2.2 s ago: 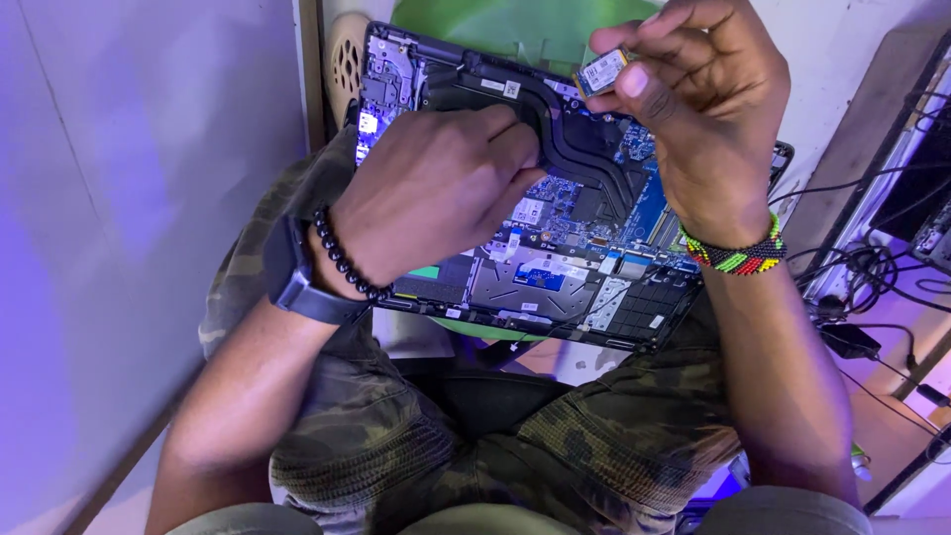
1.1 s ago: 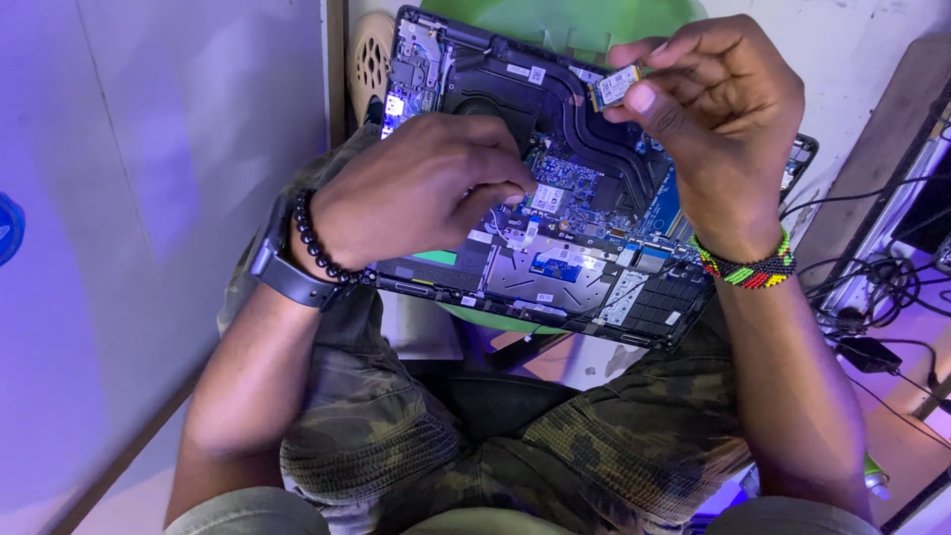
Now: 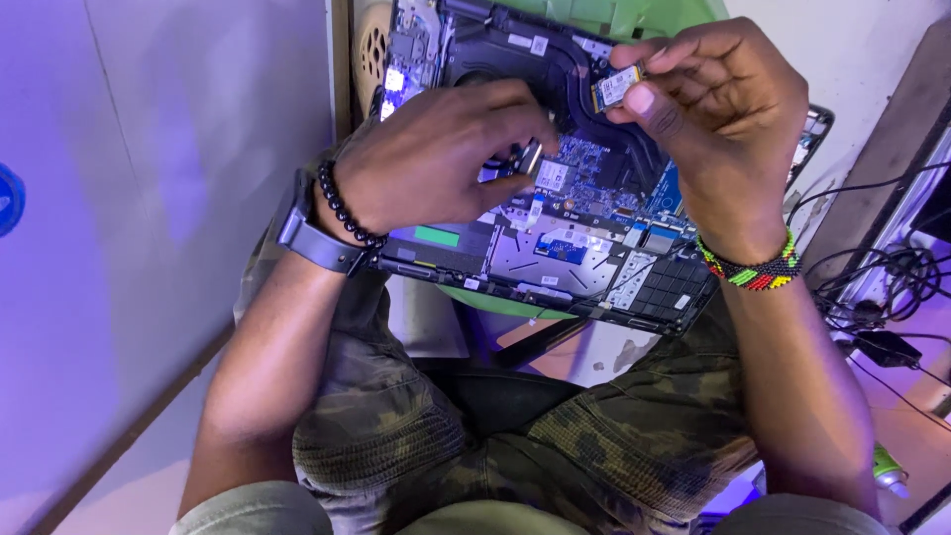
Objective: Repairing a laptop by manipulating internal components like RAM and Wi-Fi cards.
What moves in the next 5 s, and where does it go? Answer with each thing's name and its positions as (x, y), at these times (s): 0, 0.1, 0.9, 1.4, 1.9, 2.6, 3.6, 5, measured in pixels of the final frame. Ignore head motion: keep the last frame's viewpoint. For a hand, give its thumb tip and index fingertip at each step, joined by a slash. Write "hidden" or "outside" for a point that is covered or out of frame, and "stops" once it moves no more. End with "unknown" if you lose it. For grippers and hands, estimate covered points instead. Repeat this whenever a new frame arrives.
left hand: (527, 186)/(554, 147) (529, 177)/(555, 143) (532, 168)/(542, 130) (530, 172)/(536, 135) (509, 169)/(496, 171) (495, 166)/(512, 171) (514, 159)/(523, 156) (519, 158)/(531, 152)
right hand: (625, 92)/(658, 65) (619, 97)/(654, 71) (626, 96)/(663, 71) (623, 97)/(655, 72) (617, 102)/(653, 74) (606, 107)/(644, 76) (602, 106)/(638, 79) (617, 105)/(654, 73)

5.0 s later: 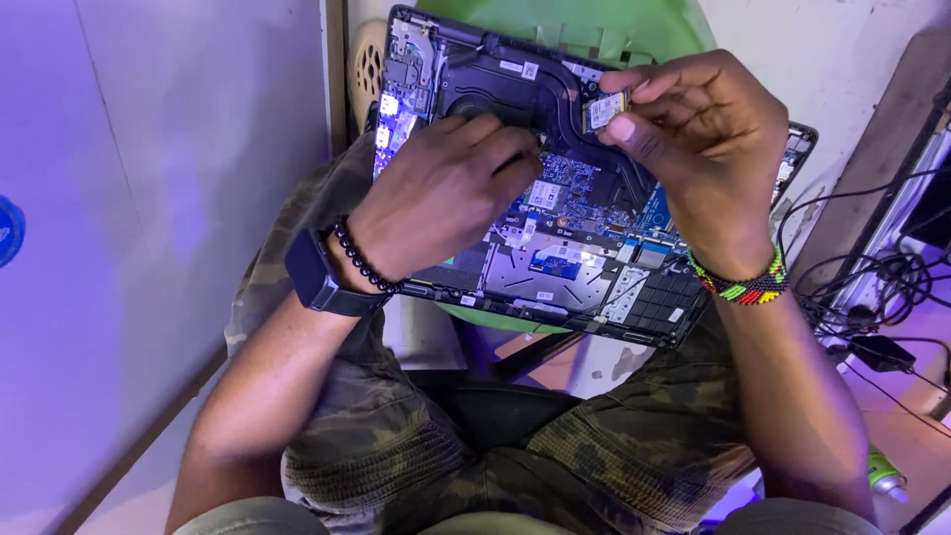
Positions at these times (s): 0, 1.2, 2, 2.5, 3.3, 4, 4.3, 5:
small M.2 card with white label: (605, 110) (613, 99) (605, 78) (661, 30) (623, 49) (611, 83) (600, 85) (609, 72)
left hand: (512, 175)/(523, 169) (525, 191)/(530, 162) (551, 161)/(545, 138) (546, 135)/(583, 128) outside (607, 136)/(637, 51) (605, 132)/(621, 50) (597, 98)/(610, 28)
right hand: (606, 125)/(642, 94) (609, 114)/(651, 84) (599, 90)/(642, 64) (667, 32)/(703, 16) (642, 42)/(656, 21) (639, 67)/(648, 17) (626, 77)/(620, 27) (624, 75)/(619, 33)

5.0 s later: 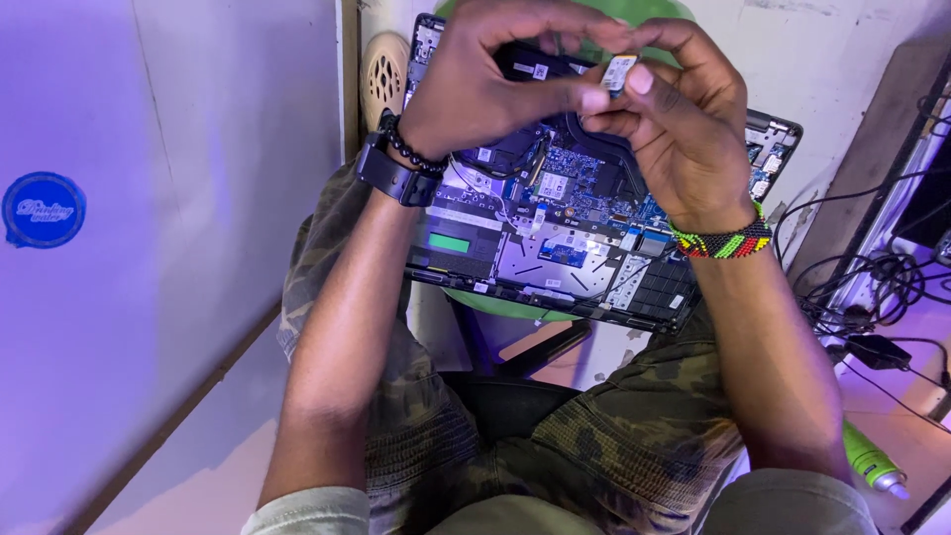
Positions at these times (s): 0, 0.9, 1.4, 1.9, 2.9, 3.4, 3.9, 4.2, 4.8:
small M.2 card with white label: (618, 74) (676, 31) (685, 29) (684, 28) (671, 23) (668, 20) (661, 21) stops
left hand: (609, 96)/(621, 35) (584, 57)/(567, 39) (595, 61)/(570, 46) (594, 61)/(569, 48) stops
right hand: (633, 77)/(627, 41) (691, 30)/(692, 18) (703, 29)/(699, 1) (704, 30)/(700, 2) (691, 19)/(686, 13) (687, 16)/outside (681, 16)/outside (675, 18)/outside (673, 20)/outside

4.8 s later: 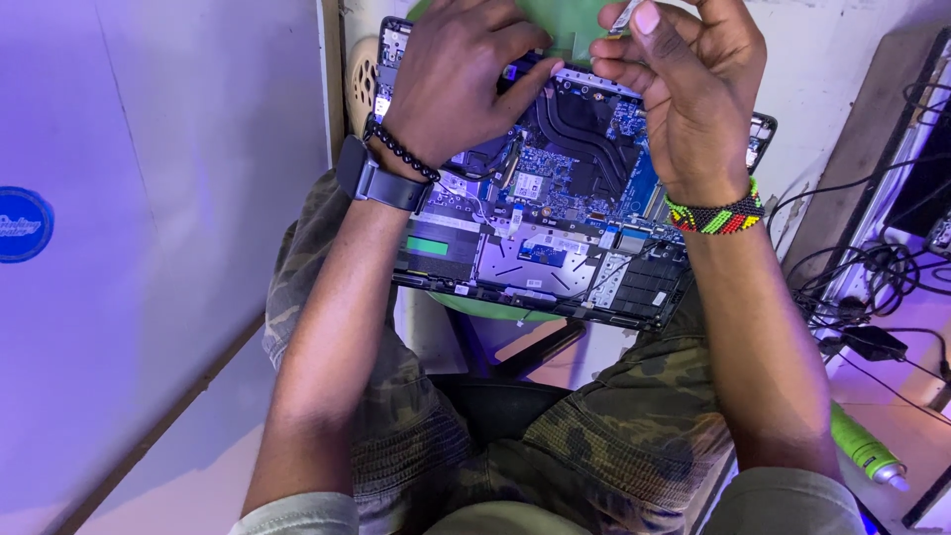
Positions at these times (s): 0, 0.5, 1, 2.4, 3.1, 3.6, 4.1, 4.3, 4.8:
small M.2 card with white label: (624, 18) (627, 17) (629, 15) (574, 11) (608, 10) (619, 13) (655, 33) (649, 95) (581, 174)
left hand: (562, 59)/(537, 50) (562, 59)/(538, 47) (561, 58)/(537, 48) (551, 53)/(524, 52) (564, 41)/(539, 44) (558, 35)/(530, 44) (559, 36)/(531, 50) (550, 21)/(533, 31) (576, 147)/(594, 138)
right hand: (638, 13)/outside (640, 15)/outside (642, 11)/outside (582, 10)/outside (620, 6)/outside (635, 6)/outside (670, 33)/outside (662, 91)/(636, 70) (587, 174)/(607, 159)

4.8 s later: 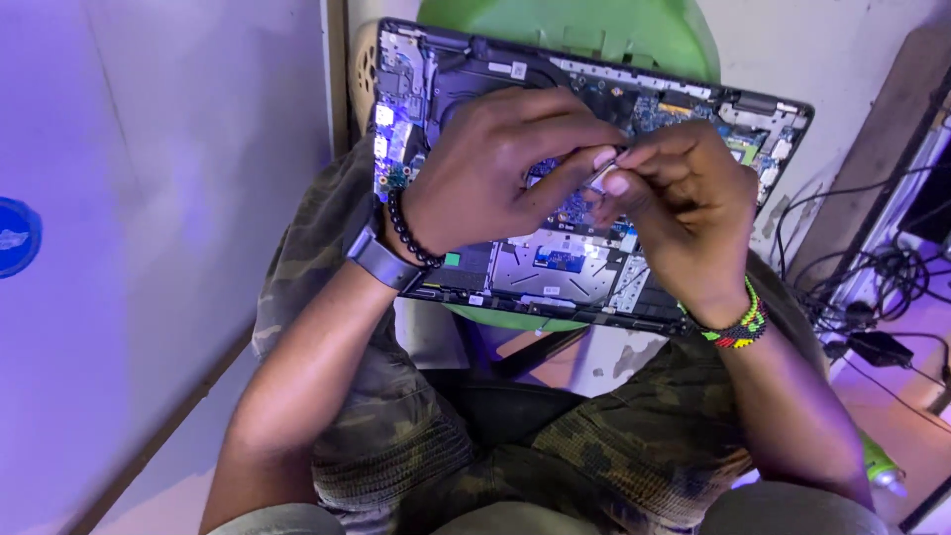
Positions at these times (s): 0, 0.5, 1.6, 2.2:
small M.2 card with white label: (602, 178) (653, 98) (431, 335) (521, 169)
left hand: (599, 153)/(618, 142) outside (419, 125)/(407, 20) (400, 167)/(370, 36)
right hand: (608, 178)/(630, 162) (668, 95)/(665, 70) (436, 344)/(428, 325) (520, 165)/(529, 162)

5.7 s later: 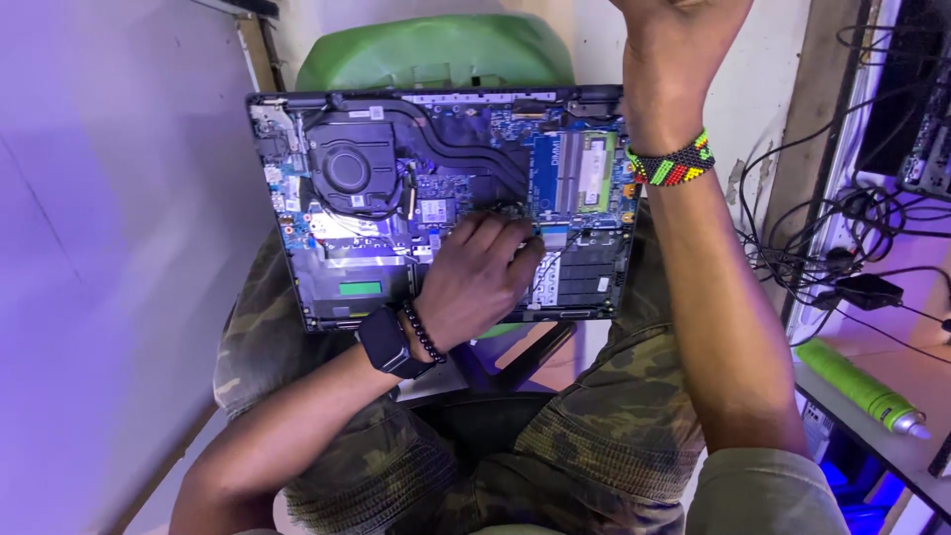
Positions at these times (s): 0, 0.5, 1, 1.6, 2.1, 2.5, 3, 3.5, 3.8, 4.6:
small M.2 card with white label: hidden hidden hidden outside (587, 77) (568, 93) (543, 80) (522, 72) (508, 103) (426, 178)
opened laptop with exposed motherboard: (450, 208) (452, 211) (472, 207) (459, 235) (452, 222) (446, 211) (448, 214) (464, 221) (473, 202) (473, 202)
left hand: (533, 251)/(537, 244) (531, 254)/(534, 244) (527, 272)/(526, 252) (502, 274)/(522, 254) (478, 266)/(500, 251) (459, 263)/(474, 243) (473, 264)/(483, 242) (470, 262)/(478, 251) (367, 263)/(361, 254) (345, 264)/(330, 249)

